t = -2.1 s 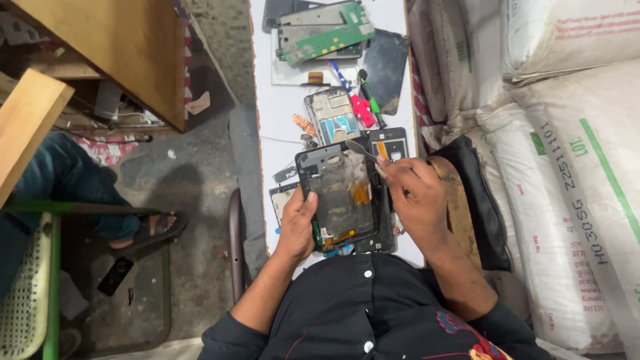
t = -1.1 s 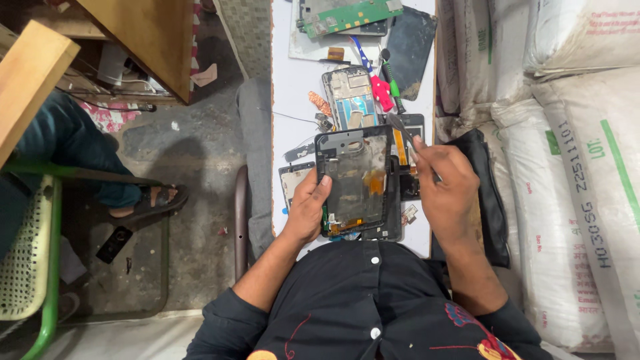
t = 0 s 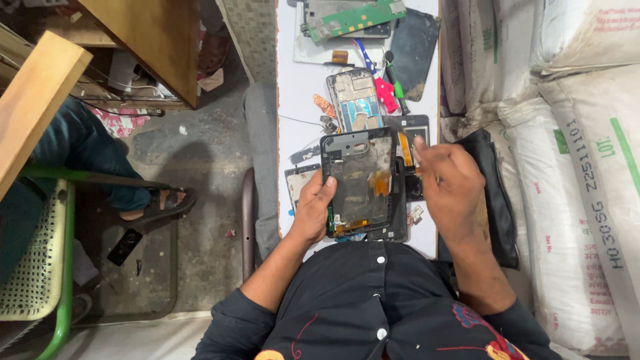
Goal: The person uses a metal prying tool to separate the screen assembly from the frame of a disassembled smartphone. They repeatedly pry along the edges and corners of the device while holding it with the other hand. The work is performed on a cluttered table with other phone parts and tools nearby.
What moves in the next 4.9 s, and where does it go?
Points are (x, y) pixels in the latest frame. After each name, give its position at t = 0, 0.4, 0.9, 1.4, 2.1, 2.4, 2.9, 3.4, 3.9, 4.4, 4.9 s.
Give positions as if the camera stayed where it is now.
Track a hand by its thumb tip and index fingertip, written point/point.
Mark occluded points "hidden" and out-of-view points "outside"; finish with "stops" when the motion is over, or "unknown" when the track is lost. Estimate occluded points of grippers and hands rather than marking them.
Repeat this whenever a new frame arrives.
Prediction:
black tablet screen assembly: (358, 182) (359, 180) (359, 182) (358, 182) (356, 186) (367, 187) (368, 188) stops
metal prying tool: (419, 151) (410, 152) (425, 147) (426, 147) (425, 151) (417, 152) (418, 158) (418, 157) (415, 164) (410, 161) (431, 152)
left hand: (333, 180)/(347, 167) (331, 178)/(345, 165) (334, 178)/(346, 167) (334, 179)/(345, 166) (331, 181)/(343, 171) (341, 177)/(356, 166) (341, 178)/(357, 166) (344, 179)/(359, 167) stops
right hand: (416, 156)/(414, 153) (429, 163)/(424, 153) (436, 158)/(427, 145) (454, 160)/(429, 146) (454, 168)/(433, 152) (435, 169)/(425, 155) (427, 172)/(419, 160) (425, 167)/(421, 149) (423, 172)/(419, 154) (422, 168)/(420, 150) (433, 167)/(431, 145)

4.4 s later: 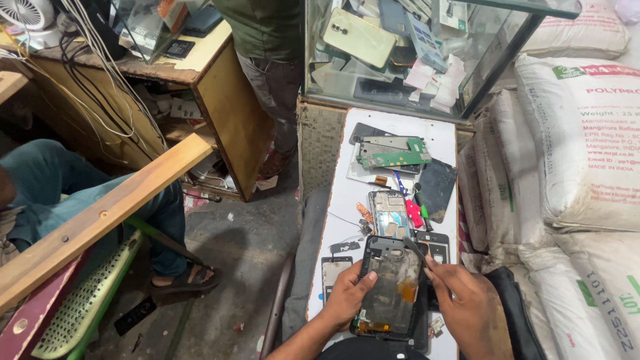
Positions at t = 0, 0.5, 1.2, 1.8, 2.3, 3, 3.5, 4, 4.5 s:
metal prying tool: (426, 264) (444, 259) (443, 260) (436, 269) (438, 265) (440, 262) (441, 261) (439, 261) (437, 266)

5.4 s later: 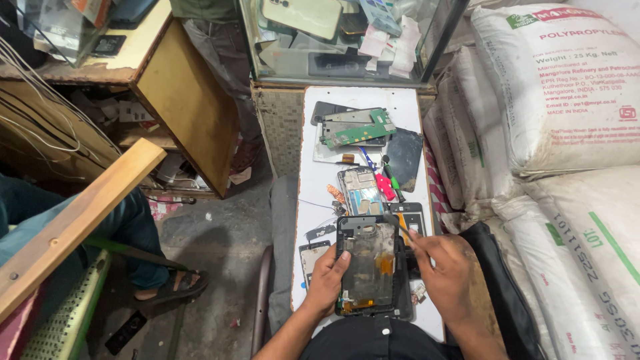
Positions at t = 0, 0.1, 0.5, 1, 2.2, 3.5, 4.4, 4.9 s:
metal prying tool: (411, 238) (403, 244) (412, 242) (410, 241) (405, 239) (419, 223) (408, 241) (406, 243)
right hand: (411, 247)/(410, 233) (408, 250)/(407, 236) (415, 253)/(412, 240) (411, 254)/(409, 238) (409, 250)/(407, 238) (415, 229)/(414, 221) (411, 250)/(409, 240) (409, 249)/(410, 237)

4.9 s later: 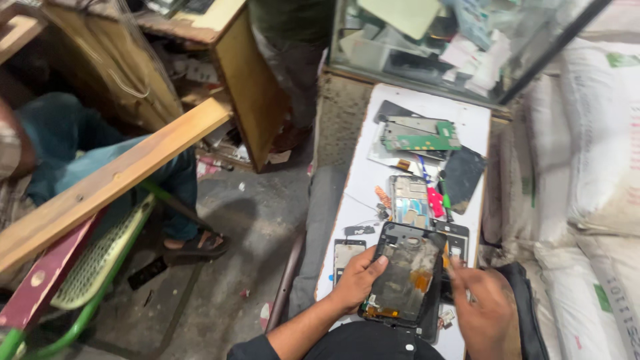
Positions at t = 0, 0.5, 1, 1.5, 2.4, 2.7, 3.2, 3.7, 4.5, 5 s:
metal prying tool: (453, 265) (465, 260) (462, 260) (463, 258) (485, 258) (457, 272) (461, 261) (461, 262) (495, 249) (471, 249)
left hand: (386, 259)/(398, 252) (383, 257)/(396, 252) (384, 258)/(397, 253) (385, 258)/(398, 251) (383, 255)/(398, 251) (383, 254)/(396, 248) (384, 256)/(397, 249) (386, 257)/(398, 252) (387, 260)/(391, 249) (384, 252)/(359, 256)
right hand: (454, 272)/(459, 260) (459, 273)/(461, 257) (456, 278)/(457, 257) (459, 270)/(461, 254) (480, 268)/(483, 252) (455, 282)/(455, 264) (457, 271)/(457, 257) (454, 275)/(457, 259) (480, 265)/(489, 248) (461, 272)/(471, 244)

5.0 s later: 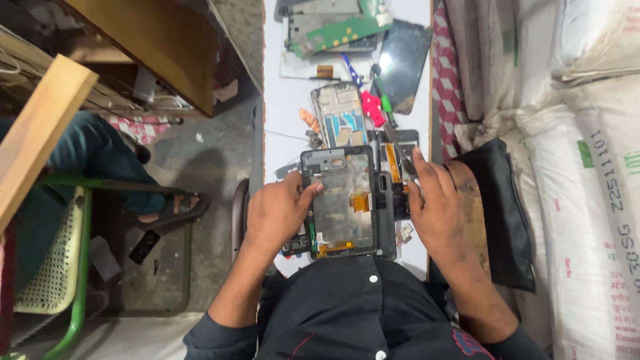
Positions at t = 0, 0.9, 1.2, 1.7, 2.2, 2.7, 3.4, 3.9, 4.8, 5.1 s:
black tablet screen assembly: (340, 202) (335, 223) (335, 223) (335, 223) (346, 220) (342, 224) (318, 173) (317, 162) (317, 171) (327, 181)
metal prying tool: (406, 162) (408, 185) (408, 185) (405, 180) (407, 172) (418, 180) (392, 202) (421, 208) (456, 193) (416, 178)
left hand: (320, 186)/(296, 198) (162, 247)/(135, 209) (171, 348)/(174, 306) (306, 197)/(279, 162) (323, 195)/(301, 157) (319, 190)/(303, 168) (292, 179)/(288, 154) (291, 190)/(285, 157) (287, 195)/(285, 169) (305, 204)/(296, 175)
right hand: (412, 183)/(415, 149) (557, 214)/(588, 171) (609, 286)/(611, 241) (413, 183)/(417, 158) (407, 176)/(408, 150) (410, 176)/(413, 159) (411, 208)/(399, 189) (422, 207)/(399, 195) (446, 193)/(425, 178) (420, 190)/(409, 177)

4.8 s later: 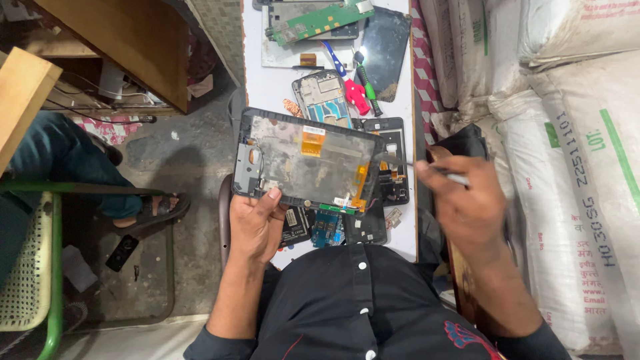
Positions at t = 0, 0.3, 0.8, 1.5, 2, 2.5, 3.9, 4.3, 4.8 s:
black tablet screen assembly: (309, 161) (319, 171) (337, 195) (322, 227) (296, 255) (292, 257) (365, 203) (357, 203) (356, 205)
metal prying tool: (447, 175) (407, 162) (386, 191) (400, 164) (389, 185) (367, 180) (367, 305) (359, 309) (346, 315)
left hand: (277, 191)/(273, 164) (295, 199)/(285, 171) (328, 218)/(324, 192) (327, 237)/(333, 199) (294, 239)/(322, 195) (274, 231)/(327, 197) (278, 212)/(327, 190) (272, 212)/(321, 192) (272, 212)/(323, 192)
right hand: (434, 181)/(414, 166) (409, 179)/(398, 166) (406, 184)/(390, 172) (416, 153)/(410, 150) (419, 173)/(406, 168) (405, 177)/(394, 167) (421, 337)/(407, 317) (421, 346)/(400, 324) (419, 351)/(388, 322)

